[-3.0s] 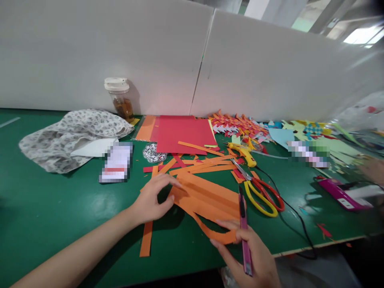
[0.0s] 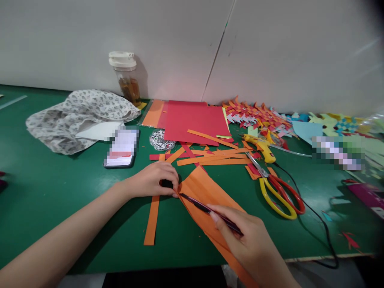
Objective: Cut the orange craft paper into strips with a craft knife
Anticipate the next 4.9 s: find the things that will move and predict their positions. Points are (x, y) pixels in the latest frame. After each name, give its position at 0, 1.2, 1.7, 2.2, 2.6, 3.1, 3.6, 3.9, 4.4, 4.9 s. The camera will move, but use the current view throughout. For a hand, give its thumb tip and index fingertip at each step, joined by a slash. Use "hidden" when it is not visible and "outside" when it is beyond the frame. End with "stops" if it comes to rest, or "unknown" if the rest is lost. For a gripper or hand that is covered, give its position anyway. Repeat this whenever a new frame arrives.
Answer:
creased orange paper sheet: (216, 210) (224, 220) (226, 225) (228, 228) (219, 215) (224, 222) (225, 226) stops
pink craft knife: (213, 214) (224, 245) (221, 247) (225, 252) (212, 226) (215, 238) (220, 246) (222, 252) (229, 262) (230, 254)
left hand: (179, 195)/(176, 194) (179, 195)/(175, 194) (184, 207)/(185, 202) (182, 196)/(183, 195) (184, 199)/(184, 193) (186, 201)/(183, 194) (186, 202)/(183, 195) (186, 203)/(183, 195) (189, 202)/(183, 197) (179, 199)/(182, 203)
right hand: (216, 214)/(206, 210) (234, 250)/(216, 238) (236, 262)/(216, 240) (232, 256)/(217, 238) (214, 228)/(202, 218) (215, 238)/(200, 223) (222, 251)/(206, 232) (223, 255)/(207, 237) (232, 268)/(213, 243) (232, 258)/(217, 238)

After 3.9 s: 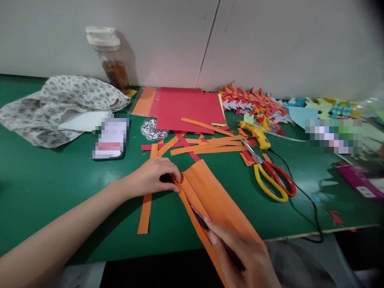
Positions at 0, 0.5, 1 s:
pink craft knife: (216, 235) (222, 244) (223, 237)
left hand: (181, 191)/(177, 184) (183, 191)/(178, 186) (173, 188)/(177, 191)
right hand: (217, 238)/(201, 222) (225, 249)/(207, 228) (225, 240)/(211, 223)

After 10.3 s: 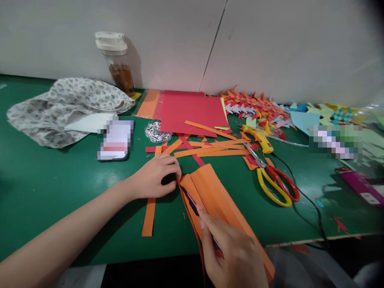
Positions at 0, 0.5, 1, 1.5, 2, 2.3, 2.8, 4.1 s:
pink craft knife: (201, 218) (200, 218) (206, 226) (206, 222) (196, 209) (196, 212) (198, 219) (202, 227)
long orange paper strip: (195, 228) (194, 224) (196, 230) (193, 230) (189, 233) stops
right hand: (208, 224)/(196, 206) (205, 220)/(193, 202) (211, 232)/(198, 211) (214, 232)/(202, 211) (206, 225)/(195, 205) (206, 227)/(194, 207) (210, 237)/(197, 214) (213, 241)/(198, 218)

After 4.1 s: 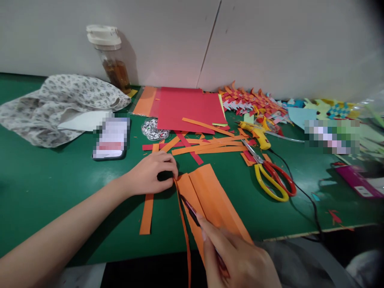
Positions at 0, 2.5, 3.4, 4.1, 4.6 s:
creased orange paper sheet: (217, 212) (177, 228) (169, 225) (172, 224) (173, 223)
pink craft knife: (200, 224) (220, 222) (213, 224) (228, 174) (227, 172)
wide orange paper strip: (148, 205) (131, 215) hidden hidden hidden
long orange paper strip: (186, 232) (163, 186) (197, 177) stops
left hand: (172, 177)/(175, 180) (184, 176)/(182, 158) (187, 192)/(192, 180) (186, 189)/(196, 186) (186, 190)/(195, 186)
right hand: (211, 237)/(195, 215) (226, 243)/(219, 226) (224, 241)/(221, 220) (238, 172)/(228, 172) (234, 169)/(227, 171)

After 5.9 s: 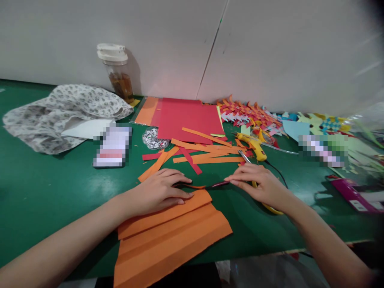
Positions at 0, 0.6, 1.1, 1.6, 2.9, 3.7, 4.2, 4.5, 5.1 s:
creased orange paper sheet: (169, 234) (170, 234) (169, 235) (169, 235) (225, 150) (194, 174) (203, 166) (215, 164) (216, 171)
pink craft knife: (226, 183) (227, 183) (228, 181) (236, 166) (300, 136) (234, 185) (229, 182) (243, 179) (291, 186)
long orange paper strip: (195, 187) (197, 189) (196, 188) (196, 186) (175, 185) (175, 185) (182, 190) (198, 184) (198, 184)
left hand: (184, 199)/(193, 197) (185, 200)/(194, 197) (185, 200)/(194, 197) (184, 201)/(193, 197) (164, 154)/(168, 157) (170, 162)/(163, 175) (179, 212)/(185, 181) (163, 192)/(179, 157) (176, 183)/(182, 179)
right hand: (232, 180)/(225, 181) (231, 181)/(224, 183) (231, 179)/(225, 181) (228, 180)/(228, 163) (269, 138)/(274, 144) (223, 188)/(230, 195) (226, 187)/(229, 186) (233, 184)/(237, 182) (251, 181)/(269, 203)

